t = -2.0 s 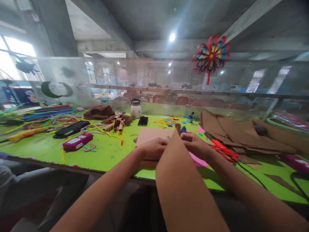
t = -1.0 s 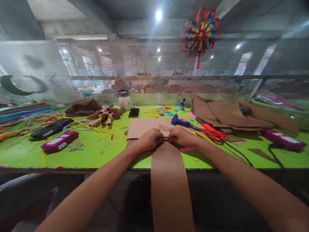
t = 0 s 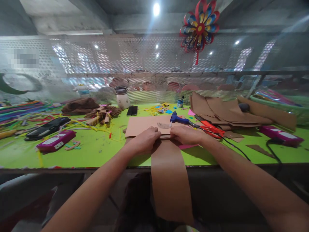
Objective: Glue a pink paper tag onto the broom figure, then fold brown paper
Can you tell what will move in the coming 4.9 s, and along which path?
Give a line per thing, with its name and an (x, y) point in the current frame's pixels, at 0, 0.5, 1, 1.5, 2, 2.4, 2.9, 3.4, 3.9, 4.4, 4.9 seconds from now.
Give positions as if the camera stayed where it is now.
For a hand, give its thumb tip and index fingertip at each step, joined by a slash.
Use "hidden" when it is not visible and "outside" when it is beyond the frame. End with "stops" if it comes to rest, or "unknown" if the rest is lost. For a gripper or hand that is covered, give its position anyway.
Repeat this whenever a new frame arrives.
long brown paper strip: (169, 177) (175, 170) (187, 165) (187, 166) (185, 169) (178, 173) (178, 172) (184, 172) (185, 169) (181, 163) (181, 154)
left hand: (159, 141)/(157, 143) (157, 128)/(157, 136) (163, 134)/(164, 138) (163, 134)/(163, 136) (165, 136)/(165, 139) (164, 138)/(163, 141) (163, 135)/(163, 138) (163, 137)/(160, 141) (161, 136)/(158, 141) (158, 135)/(157, 140) (161, 133)/(159, 138)
right hand: (175, 138)/(174, 141) (170, 130)/(170, 134) (170, 128)/(169, 133) (170, 127)/(167, 128) (165, 130)/(167, 134) (166, 134)/(167, 136) (166, 133)/(167, 134) (166, 133)/(168, 134) (169, 128)/(173, 130) (171, 123)/(177, 129) (173, 129)/(167, 126)

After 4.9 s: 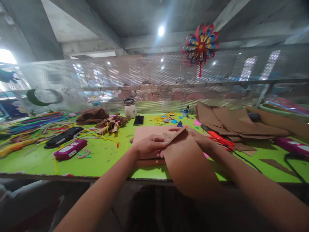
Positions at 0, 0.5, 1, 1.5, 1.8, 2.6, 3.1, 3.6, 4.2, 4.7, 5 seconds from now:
long brown paper strip: (188, 166) (179, 171) (173, 176) (169, 195) (170, 196) (171, 190) (180, 189) (188, 186) (186, 187) (189, 184) (192, 188)
left hand: (168, 144)/(166, 149) (172, 154)/(174, 157) (171, 149)/(170, 151) (167, 149)/(168, 148) (167, 148)/(166, 149) (158, 150)/(162, 151) (162, 142)/(159, 150) (165, 145)/(166, 149) (168, 147)/(169, 151) (169, 144)/(172, 146) (169, 145)/(171, 146)
right hand: (179, 139)/(174, 137) (178, 147)/(175, 148) (170, 147)/(172, 151) (173, 149)/(173, 150) (171, 148)/(170, 150) (179, 151)/(180, 152) (175, 145)/(176, 148) (173, 141)/(172, 144) (171, 141)/(171, 144) (173, 141)/(175, 142) (172, 142)/(172, 142)

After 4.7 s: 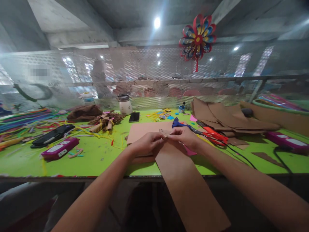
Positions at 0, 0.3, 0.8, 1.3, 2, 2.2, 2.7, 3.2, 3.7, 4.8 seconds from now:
long brown paper strip: (184, 180) (187, 184) (184, 181) (186, 177) (186, 177) (182, 173) (172, 190) (170, 191) (170, 186) (170, 187)
left hand: (165, 141)/(168, 143) (165, 142)/(167, 143) (162, 141)/(160, 145) (161, 140)/(157, 145) (169, 148)/(171, 150) (166, 144)/(170, 144) (165, 145)/(165, 145) (164, 148)/(165, 149) (158, 150)/(164, 152) (159, 149)/(160, 151)
right hand: (168, 138)/(171, 139) (167, 139)/(168, 139) (171, 134)/(172, 139) (176, 127)/(172, 131) (173, 145)/(170, 144) (171, 139)/(170, 140) (168, 145)/(168, 148) (170, 146)/(172, 150) (175, 149)/(175, 151) (177, 152)/(176, 149)

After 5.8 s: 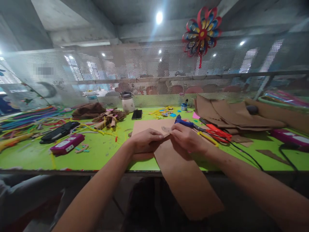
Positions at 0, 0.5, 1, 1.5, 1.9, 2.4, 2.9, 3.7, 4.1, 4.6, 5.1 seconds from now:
long brown paper strip: (184, 177) (184, 173) (188, 173) (188, 175) (189, 175) (187, 169) (187, 164) (192, 177) (197, 176) (175, 189) (184, 190)
left hand: (165, 138)/(165, 144) (168, 139)/(168, 144) (171, 140)/(170, 145) (170, 143)/(167, 146) (169, 142)/(167, 145) (166, 140)/(164, 145) (166, 136)/(166, 140) (174, 150)/(176, 154) (164, 130)/(166, 135) (163, 144)/(164, 145) (167, 146)/(167, 145)
right hand: (174, 135)/(173, 139) (171, 132)/(169, 137) (172, 134)/(174, 138) (171, 138)/(171, 139) (171, 137)/(174, 139) (175, 131)/(176, 134) (181, 122)/(176, 127) (177, 144)/(176, 142) (170, 144)/(173, 146) (174, 145)/(174, 146) (175, 146)/(174, 145)

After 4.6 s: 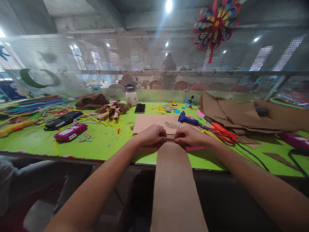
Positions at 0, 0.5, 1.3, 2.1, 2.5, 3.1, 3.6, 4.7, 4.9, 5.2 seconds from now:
long brown paper strip: (175, 184) (184, 185) (165, 180) (175, 181) (175, 181) (174, 180) (175, 184) (181, 177) (181, 177) (183, 173)
left hand: (166, 139)/(166, 140) (169, 141)/(169, 141) (166, 136)/(167, 138) (155, 137)/(161, 136) (163, 139)/(162, 138) (161, 140)/(160, 142) (163, 142)/(162, 143) (173, 134)/(174, 138) (173, 133)/(173, 137) (172, 132)/(171, 136)
right hand: (177, 141)/(176, 142) (177, 142)/(177, 141) (181, 139)/(179, 141) (180, 141)/(179, 142) (178, 142)/(179, 142) (179, 142)/(180, 143) (179, 142)/(179, 143) (179, 134)/(178, 135) (180, 133)/(178, 128) (181, 124)/(180, 130)

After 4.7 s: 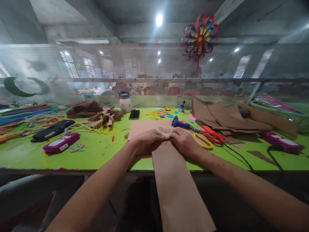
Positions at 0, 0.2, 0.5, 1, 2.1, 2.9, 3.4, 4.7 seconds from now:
long brown paper strip: (176, 180) (176, 180) (177, 177) (174, 177) (183, 177) (183, 175) (176, 172) (183, 169)
left hand: (167, 139)/(168, 143) (167, 139)/(167, 142) (166, 137)/(165, 141) (166, 137)/(168, 140) (165, 137)/(163, 142) (165, 136)/(159, 142) (162, 133)/(159, 137) (166, 134)/(162, 139)
right hand: (173, 139)/(172, 140) (174, 138)/(172, 133) (174, 129)/(174, 135) (166, 133)/(172, 137) (171, 131)/(177, 135) (171, 133)/(174, 137) (172, 130)/(175, 136) (173, 137)/(166, 132)

